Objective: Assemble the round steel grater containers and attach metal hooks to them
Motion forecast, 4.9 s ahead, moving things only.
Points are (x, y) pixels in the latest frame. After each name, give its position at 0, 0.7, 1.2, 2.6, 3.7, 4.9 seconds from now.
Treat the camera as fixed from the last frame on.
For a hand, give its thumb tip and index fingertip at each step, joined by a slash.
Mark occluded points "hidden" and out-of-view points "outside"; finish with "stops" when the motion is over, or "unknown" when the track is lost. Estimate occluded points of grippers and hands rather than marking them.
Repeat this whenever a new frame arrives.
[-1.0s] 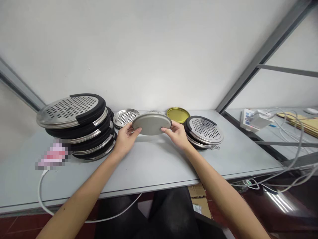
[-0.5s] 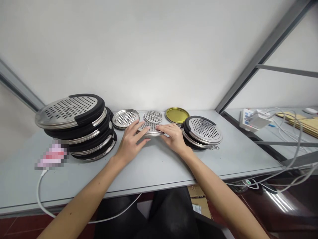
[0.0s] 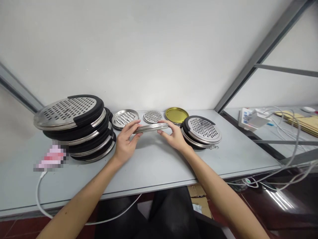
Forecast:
left hand: (140, 133)/(142, 125) (145, 139)/(152, 131) (138, 131)/(140, 123) (137, 130)/(135, 119) (146, 137)/(148, 130) (147, 140)/(140, 127)
right hand: (159, 131)/(158, 121) (156, 137)/(151, 131) (157, 133)/(156, 127) (159, 130)/(159, 126) (156, 136)/(155, 125) (157, 139)/(154, 129)

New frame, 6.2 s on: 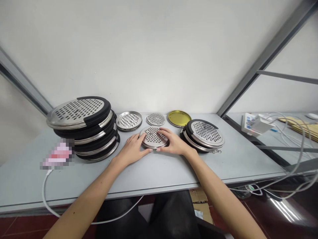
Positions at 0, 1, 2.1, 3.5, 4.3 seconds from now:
left hand: (151, 149)/(148, 133) (148, 142)/(147, 135) (155, 154)/(148, 134) (156, 152)/(149, 134) (158, 157)/(148, 133)
right hand: (157, 151)/(156, 132) (159, 141)/(157, 133) (155, 147)/(153, 133) (155, 144)/(154, 129) (154, 144)/(153, 132)

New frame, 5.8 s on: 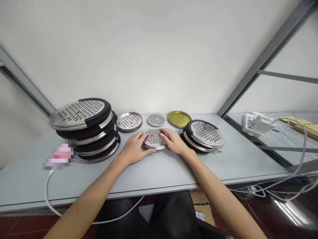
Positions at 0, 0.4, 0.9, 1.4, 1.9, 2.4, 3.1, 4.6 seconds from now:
round black holder base: hidden hidden hidden hidden hidden hidden (113, 116) (143, 123)
left hand: (154, 150)/(148, 133) (154, 148)/(148, 133) (153, 153)/(148, 134) (150, 142)/(147, 131) (144, 115)/(136, 109) (133, 114)/(118, 109) (124, 116)/(119, 112) (141, 137)/(148, 126)
right hand: (161, 135)/(158, 130) (162, 134)/(158, 130) (160, 136)/(157, 132) (160, 137)/(157, 134) (160, 137)/(157, 134) (159, 139)/(156, 135) (159, 140)/(156, 135) (153, 152)/(154, 133)

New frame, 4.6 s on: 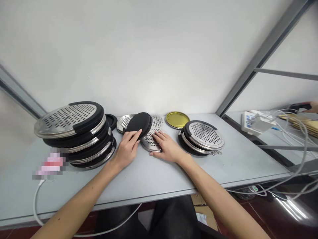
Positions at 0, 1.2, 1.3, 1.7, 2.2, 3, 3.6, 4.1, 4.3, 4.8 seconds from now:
round steel container with perforated lid: (153, 141) (161, 129) (158, 131) (155, 139) (156, 140) (153, 143) (153, 142) (152, 146) (152, 146) (150, 147)
round black holder base: (139, 126) (145, 150) stops
left hand: (137, 141)/(144, 130) (137, 161)/(148, 159) (134, 159)/(146, 157) (131, 150)/(136, 156) (143, 155)/(146, 141) (146, 166)/(147, 147) (146, 165)/(147, 144) (145, 165)/(145, 145) (144, 165)/(143, 141) (145, 165)/(142, 140)
right hand: (150, 156)/(152, 136) (170, 129)/(165, 126) (165, 133)/(162, 129) (155, 151)/(153, 144) (160, 138)/(158, 131) (160, 137)/(161, 128) (163, 133)/(161, 129) (161, 136)/(161, 132) (161, 136)/(161, 132) (160, 137)/(159, 133)

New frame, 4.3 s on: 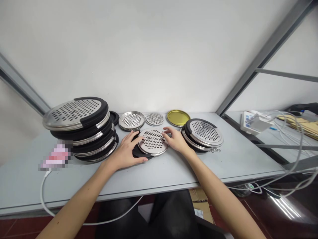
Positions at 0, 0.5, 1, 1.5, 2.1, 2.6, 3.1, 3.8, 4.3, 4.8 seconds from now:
left hand: (146, 160)/(144, 137) (146, 160)/(144, 136) (146, 160)/(145, 138) (146, 160)/(145, 139) (145, 160)/(144, 140) (145, 161)/(141, 132) (144, 156)/(138, 130) (144, 155)/(134, 124) (145, 155)/(137, 127) (144, 155)/(141, 131)
right hand: (162, 133)/(162, 129) (161, 134)/(160, 130) (161, 135)/(158, 132) (161, 135)/(158, 136) (156, 143)/(156, 131) (159, 157)/(157, 130) (160, 154)/(159, 129) unknown

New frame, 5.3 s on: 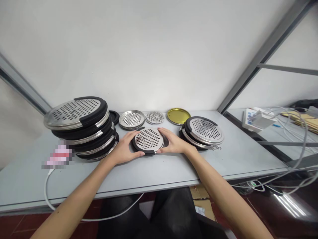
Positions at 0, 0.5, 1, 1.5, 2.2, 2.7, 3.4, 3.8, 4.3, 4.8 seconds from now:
round steel container with perforated lid: (149, 141) (149, 140) (150, 140) (149, 140) (150, 140) (150, 140) (149, 133) stops
left hand: (143, 153)/(141, 131) (144, 152)/(140, 127) (143, 153)/(140, 127) (144, 155)/(142, 131) (145, 156)/(143, 135) (144, 156)/(143, 135) (144, 146)/(141, 132) (137, 141)/(141, 135) (142, 144)/(144, 136) (145, 147)/(147, 139)
right hand: (158, 154)/(156, 128) (157, 155)/(156, 129) (157, 155)/(156, 128) (157, 155)/(156, 129) (158, 154)/(156, 131) (158, 153)/(156, 128) (156, 146)/(152, 133) (166, 138)/(160, 125) (155, 149)/(152, 136) (151, 151)/(146, 139)

